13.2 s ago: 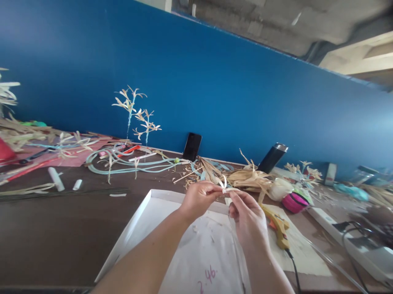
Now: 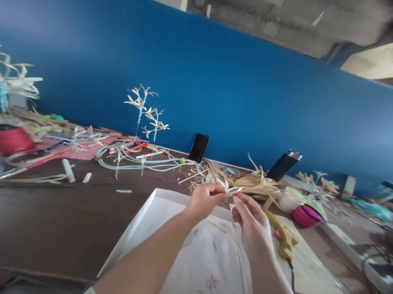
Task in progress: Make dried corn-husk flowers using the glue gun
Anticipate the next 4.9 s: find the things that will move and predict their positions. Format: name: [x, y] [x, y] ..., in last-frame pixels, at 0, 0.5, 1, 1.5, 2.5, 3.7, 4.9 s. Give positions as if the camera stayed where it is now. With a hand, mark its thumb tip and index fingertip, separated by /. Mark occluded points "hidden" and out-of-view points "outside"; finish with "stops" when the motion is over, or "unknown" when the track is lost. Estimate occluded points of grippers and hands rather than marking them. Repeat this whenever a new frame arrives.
small corn-husk flower: [230, 192] [232, 194] [233, 194] [233, 195] [232, 197] [232, 194] [239, 204]
left hand: [229, 195]/[227, 196] [230, 197]/[229, 198] [231, 197]/[230, 198] [232, 199]/[233, 201] [231, 198]/[231, 202] [228, 194]/[228, 195] [235, 205]/[237, 205]
right hand: [236, 197]/[234, 194] [236, 198]/[233, 200] [235, 198]/[233, 202] [236, 200]/[234, 203] [235, 201]/[232, 200] [247, 214]/[256, 201] [250, 200]/[252, 184]

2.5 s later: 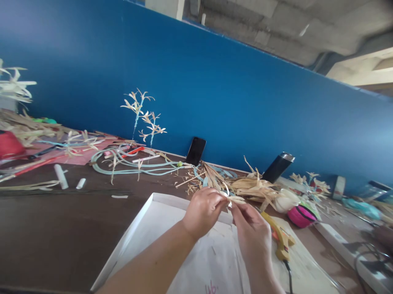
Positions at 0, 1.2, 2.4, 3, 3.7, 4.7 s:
small corn-husk flower: [230, 200] [230, 197] [236, 207] [237, 208] [236, 203] [235, 203]
left hand: [228, 200]/[228, 205] [226, 197]/[225, 197] [232, 208]/[234, 208] [234, 210]/[235, 211] [233, 206]/[233, 206] [233, 204]/[231, 207]
right hand: [232, 204]/[230, 203] [245, 216]/[253, 203] [247, 202]/[249, 187] [246, 200]/[251, 182] [253, 211]/[258, 198] [245, 210]/[252, 196]

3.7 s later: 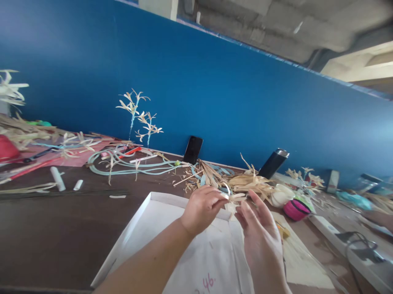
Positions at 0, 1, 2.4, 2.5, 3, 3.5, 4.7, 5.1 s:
small corn-husk flower: [232, 198] [230, 198] [219, 187] [219, 187] [222, 189] [227, 190] [228, 192] [229, 194]
left hand: [228, 201]/[229, 201] [228, 199]/[227, 202] [215, 190]/[217, 192] [216, 190]/[216, 191] [215, 192]/[219, 193] [222, 193]/[222, 195] [223, 196]/[227, 196] [222, 196]/[228, 197]
right hand: [247, 205]/[252, 193] [240, 204]/[247, 190] [221, 193]/[220, 189] [221, 195]/[222, 188] [220, 195]/[220, 191] [225, 194]/[224, 194] [232, 200]/[243, 183] [242, 194]/[244, 184]

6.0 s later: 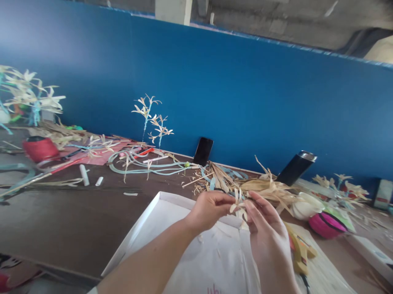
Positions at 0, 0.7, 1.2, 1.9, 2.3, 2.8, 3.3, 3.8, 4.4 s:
left hand: [239, 207]/[240, 203] [240, 208]/[238, 209] [240, 206]/[237, 210] [232, 202]/[232, 202] [235, 203]/[232, 202] [236, 205]/[232, 205] [242, 212]/[239, 211] [240, 212]/[239, 210] [237, 213]/[235, 216]
right hand: [249, 203]/[252, 193] [250, 203]/[252, 192] [250, 203]/[252, 192] [241, 208]/[242, 198] [235, 207]/[233, 201] [233, 210]/[237, 200] [238, 209]/[243, 201] [241, 209]/[241, 204] [241, 210]/[238, 204]

